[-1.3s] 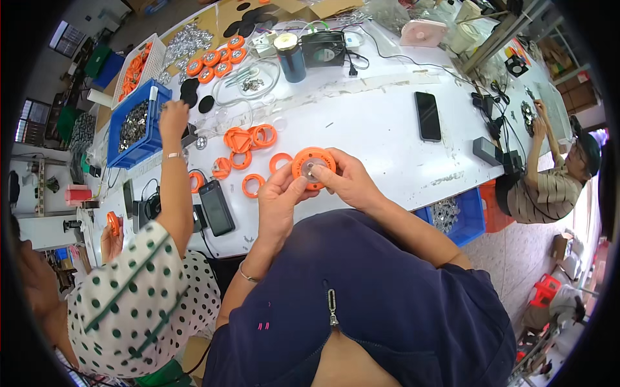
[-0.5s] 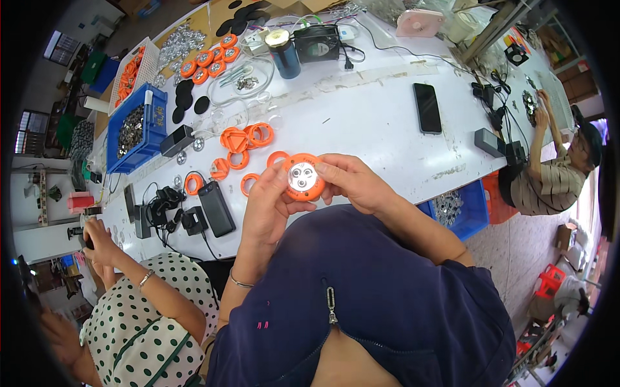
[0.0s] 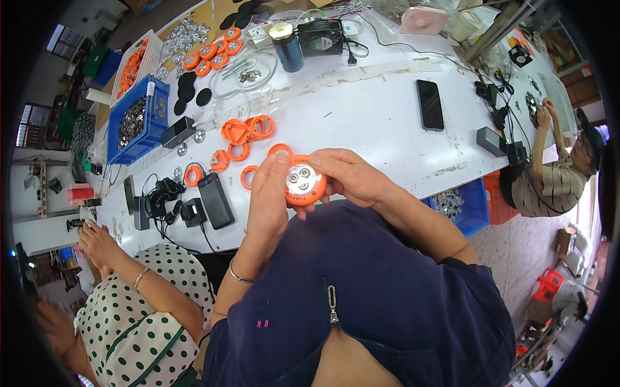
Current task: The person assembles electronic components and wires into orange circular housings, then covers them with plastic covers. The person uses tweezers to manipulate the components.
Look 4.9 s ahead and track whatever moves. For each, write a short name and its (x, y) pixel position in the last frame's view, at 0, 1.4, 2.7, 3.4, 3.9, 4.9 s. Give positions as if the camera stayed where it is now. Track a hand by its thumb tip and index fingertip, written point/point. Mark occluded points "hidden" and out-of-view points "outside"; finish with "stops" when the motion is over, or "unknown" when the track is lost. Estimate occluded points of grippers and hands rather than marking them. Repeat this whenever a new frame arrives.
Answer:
orange lamp housing with silver reflector: (303, 182) (299, 201) (293, 186) (288, 175) (296, 181) (305, 189)
orange ring cover: (302, 180) (299, 203) (291, 187) (284, 177) (293, 181) (301, 190)
clear plastic lens: (301, 179) hidden hidden hidden hidden (295, 193)
left hand: (281, 153)/(304, 165) (288, 218)/(291, 190) (261, 205)/(284, 141) (266, 179)/(282, 148) (299, 183)/(290, 159) (323, 199)/(298, 168)
right hand: (311, 157)/(303, 177) (312, 218)/(309, 186) (315, 215)/(310, 208) (309, 199)/(308, 188) (312, 192)/(309, 186) (317, 172)/(306, 181)

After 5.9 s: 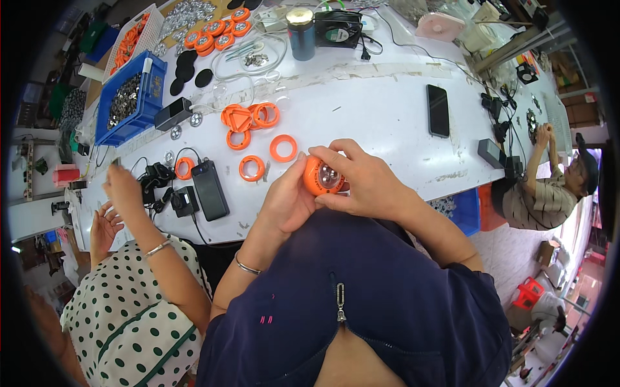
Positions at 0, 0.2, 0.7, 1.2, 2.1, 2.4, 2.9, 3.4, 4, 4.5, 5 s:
orange lamp housing with silver reflector: (323, 176) (324, 155) (316, 141) (316, 140) (324, 144) (319, 151) (305, 145) (301, 130) (300, 147) stops
orange ring cover: (325, 175) (327, 155) (319, 140) (319, 140) (327, 143) (321, 149) (307, 141) (306, 127) (306, 143) (309, 143) (316, 137)
clear plastic lens: (329, 175) hidden hidden hidden hidden hidden (311, 136) (313, 123) (312, 140) (315, 139) (303, 148)
left hand: (300, 153)/(331, 155) (297, 154)/(325, 148) (305, 150)/(299, 114) (303, 152)/(304, 116) (321, 157)/(309, 118) (306, 141)/(313, 127) (291, 134)/(310, 127) (275, 129)/(308, 112) (272, 149)/(299, 118) (272, 148)/(298, 116) (271, 136)/(309, 123)
right hand: (329, 193)/(320, 151) (328, 167)/(325, 131) (316, 119)/(310, 127) (313, 124)/(311, 121) (309, 118)/(331, 139) (306, 125)/(316, 135) (302, 167)/(290, 129) (299, 168)/(290, 109) (296, 177)/(286, 120) (298, 167)/(290, 115) (302, 166)/(297, 113)

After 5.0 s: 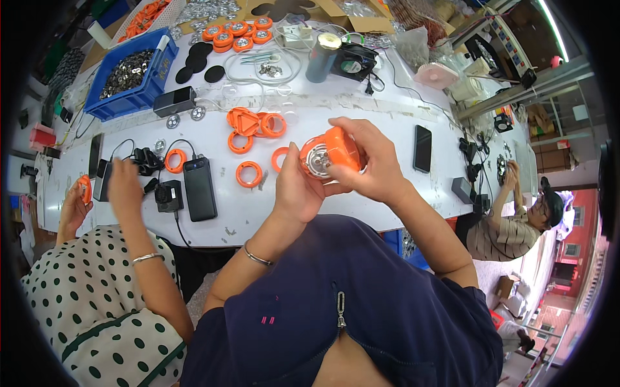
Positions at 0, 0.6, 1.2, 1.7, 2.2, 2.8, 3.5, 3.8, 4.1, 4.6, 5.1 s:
orange lamp housing with silver reflector: (318, 160) (315, 178) (326, 183) (326, 183) (326, 183) (335, 185) (342, 190) (338, 189) (334, 188) stops
orange ring cover: (344, 151) (360, 176) (369, 174) stops
clear plastic lens: (320, 161) (317, 179) (332, 184) (332, 184) (332, 184) (342, 188) (352, 192) (348, 191) (344, 189) stops
left hand: (292, 143)/(329, 139) (295, 161)/(325, 167) (301, 163)/(334, 168) (303, 166)/(336, 167) (310, 168)/(335, 167) (339, 189)/(336, 169) (337, 188)/(341, 173) (332, 184)/(338, 174) (331, 181)/(338, 173) (323, 177)/(338, 173) (319, 177)/(334, 172)
right hand: (327, 175)/(333, 126) (352, 186)/(365, 161) (328, 201)/(344, 168) (331, 202)/(343, 174) (329, 200)/(340, 174) (344, 199)/(344, 180) (356, 190)/(347, 181) (353, 191)/(344, 181) (347, 191)/(341, 178) (344, 188)/(338, 176) (343, 188)/(336, 176)

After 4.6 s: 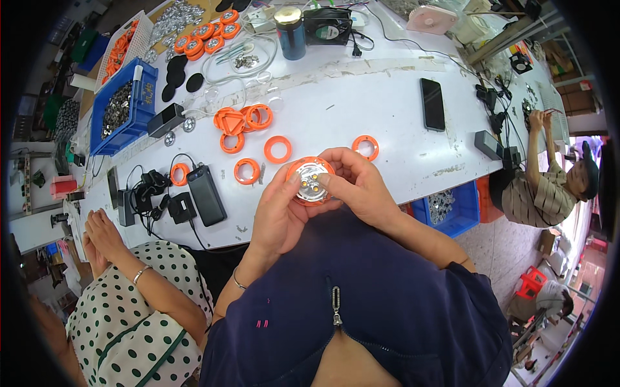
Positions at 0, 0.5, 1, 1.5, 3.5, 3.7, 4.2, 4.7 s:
orange lamp housing with silver reflector: (311, 181) (312, 183) (307, 187) (306, 191) (311, 190) stops
clear plastic lens: (312, 182) (312, 183) (306, 187) (307, 192) (344, 125) stops
left hand: (293, 171)/(315, 160) (290, 170)/(312, 160) (282, 169)/(309, 161) (270, 169)/(309, 161) (311, 201)/(314, 161) stops
right hand: (320, 178)/(317, 163) (320, 177)/(316, 163) (319, 197)/(300, 167) (320, 210)/(299, 176) (325, 207)/(312, 175) (326, 209)/(311, 177) (324, 190)/(313, 174) (328, 181)/(310, 170)

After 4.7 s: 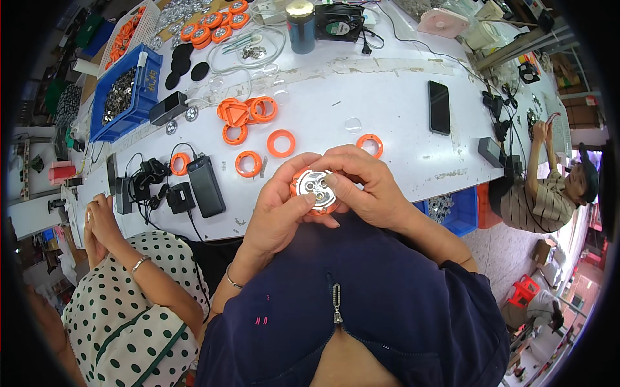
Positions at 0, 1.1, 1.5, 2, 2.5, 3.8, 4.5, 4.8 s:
left hand: (313, 194)/(318, 158) (312, 194)/(315, 156) (314, 199)/(319, 157) (307, 208)/(316, 157) (313, 206)/(313, 158) (314, 199)/(313, 155) (308, 194)/(308, 158) (307, 195)/(309, 159)
right hand: (333, 179)/(315, 167) (323, 198)/(307, 167) (327, 208)/(313, 173) (324, 215)/(309, 175) (322, 219)/(310, 184) (318, 188)/(313, 179) (312, 178)/(309, 173) (311, 179)/(309, 175)

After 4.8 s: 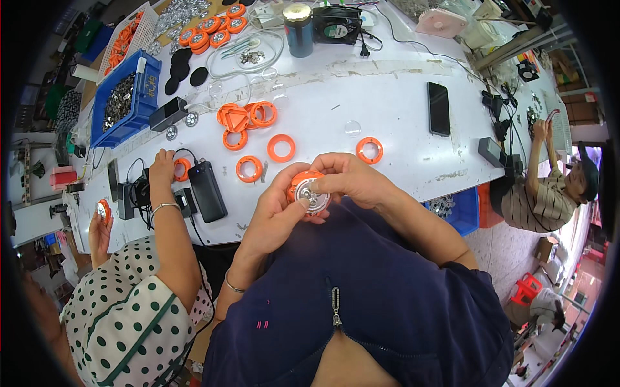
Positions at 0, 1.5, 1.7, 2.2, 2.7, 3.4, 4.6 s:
orange lamp housing with silver reflector: (310, 193) (302, 191) (307, 185) (304, 187) (289, 181) (299, 181) (295, 184)
clear plastic lens: (353, 127) (353, 127) (353, 127) (353, 127) (353, 127) (347, 127) (406, 168)
left hand: (308, 200)/(309, 165) (298, 196)/(299, 167) (301, 191)/(304, 159) (298, 192)/(301, 161) (284, 188)/(286, 160) (293, 188)/(293, 159) (289, 192)/(291, 164)
right hand: (312, 184)/(309, 180) (316, 191)/(302, 181) (319, 188)/(306, 177) (318, 187)/(301, 176) (368, 148)/(368, 128) (345, 135)/(348, 116) (406, 158)/(411, 151)

